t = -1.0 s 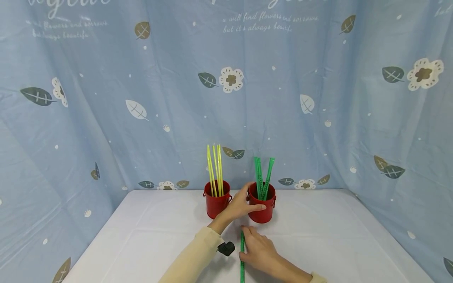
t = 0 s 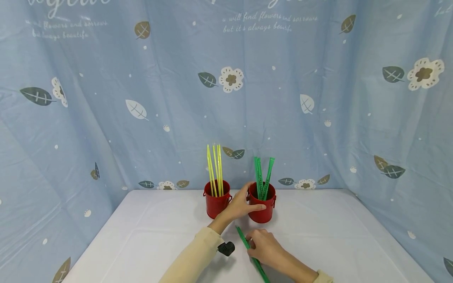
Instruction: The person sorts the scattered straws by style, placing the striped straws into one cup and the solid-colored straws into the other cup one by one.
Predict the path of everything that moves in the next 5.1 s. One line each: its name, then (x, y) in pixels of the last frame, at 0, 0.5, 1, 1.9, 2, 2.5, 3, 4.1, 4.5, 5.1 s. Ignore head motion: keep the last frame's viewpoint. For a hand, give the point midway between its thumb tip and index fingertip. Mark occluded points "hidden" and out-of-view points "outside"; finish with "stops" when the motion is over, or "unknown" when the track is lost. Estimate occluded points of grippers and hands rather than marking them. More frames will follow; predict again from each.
green wrapped straw: (253, 255) (254, 256) (258, 254) (271, 248) (272, 245) (279, 228) (277, 201) (273, 163) (271, 169) (268, 176)
right hand: (246, 251) (246, 252) (250, 252) (264, 242) (265, 238) (272, 211) (277, 188) (275, 153) (272, 160) (269, 167)

